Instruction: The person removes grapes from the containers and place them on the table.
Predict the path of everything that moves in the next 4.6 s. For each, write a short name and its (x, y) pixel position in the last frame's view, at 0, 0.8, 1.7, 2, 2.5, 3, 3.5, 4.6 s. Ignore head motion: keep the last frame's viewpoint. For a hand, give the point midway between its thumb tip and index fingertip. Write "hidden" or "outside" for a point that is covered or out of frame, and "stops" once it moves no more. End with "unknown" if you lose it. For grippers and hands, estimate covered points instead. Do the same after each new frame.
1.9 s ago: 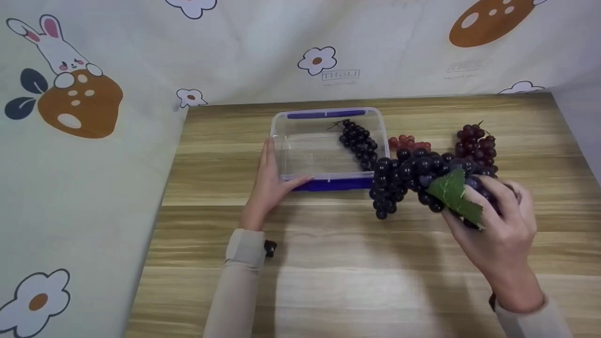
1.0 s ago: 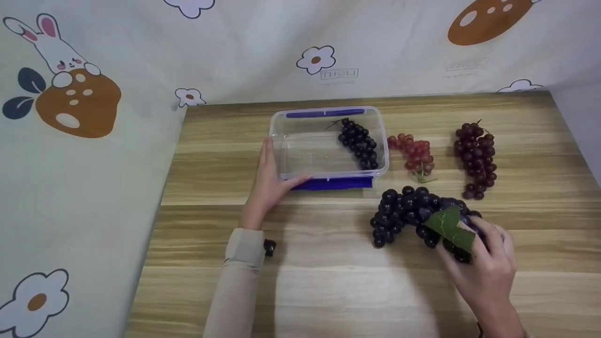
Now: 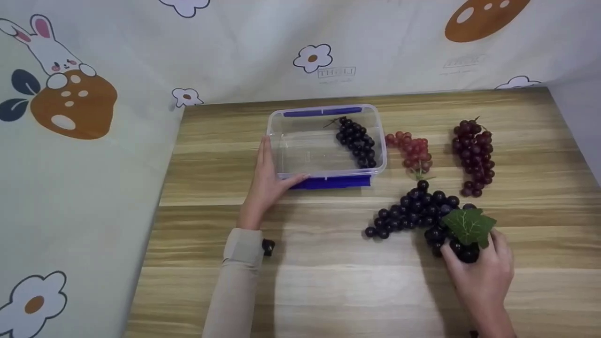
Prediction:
right hand: (454, 237) (457, 238) (465, 213) (451, 198) (426, 175) (397, 153) (371, 132) (342, 128)

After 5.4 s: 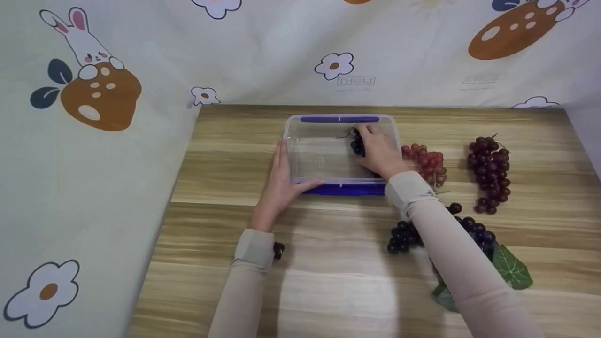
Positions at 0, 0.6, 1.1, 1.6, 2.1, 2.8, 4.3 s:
small black grape bunch: (366, 148) (362, 152) (360, 148) (364, 145) (370, 142) (389, 140) (493, 177)
right hand: (353, 144) (353, 149) (355, 145) (358, 140) (362, 134) (379, 131) (483, 166)

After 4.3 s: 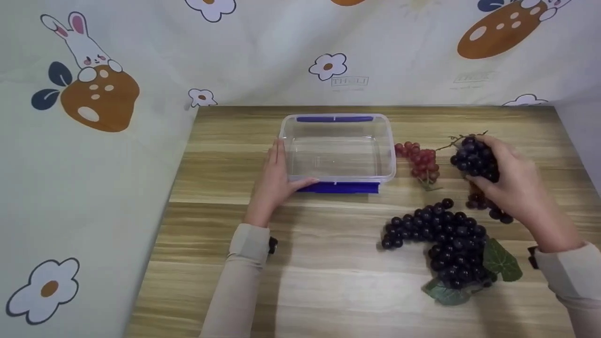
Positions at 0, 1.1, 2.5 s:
small black grape bunch: (482, 172) (529, 226) (518, 249)
right hand: (473, 162) (520, 215) (513, 235)

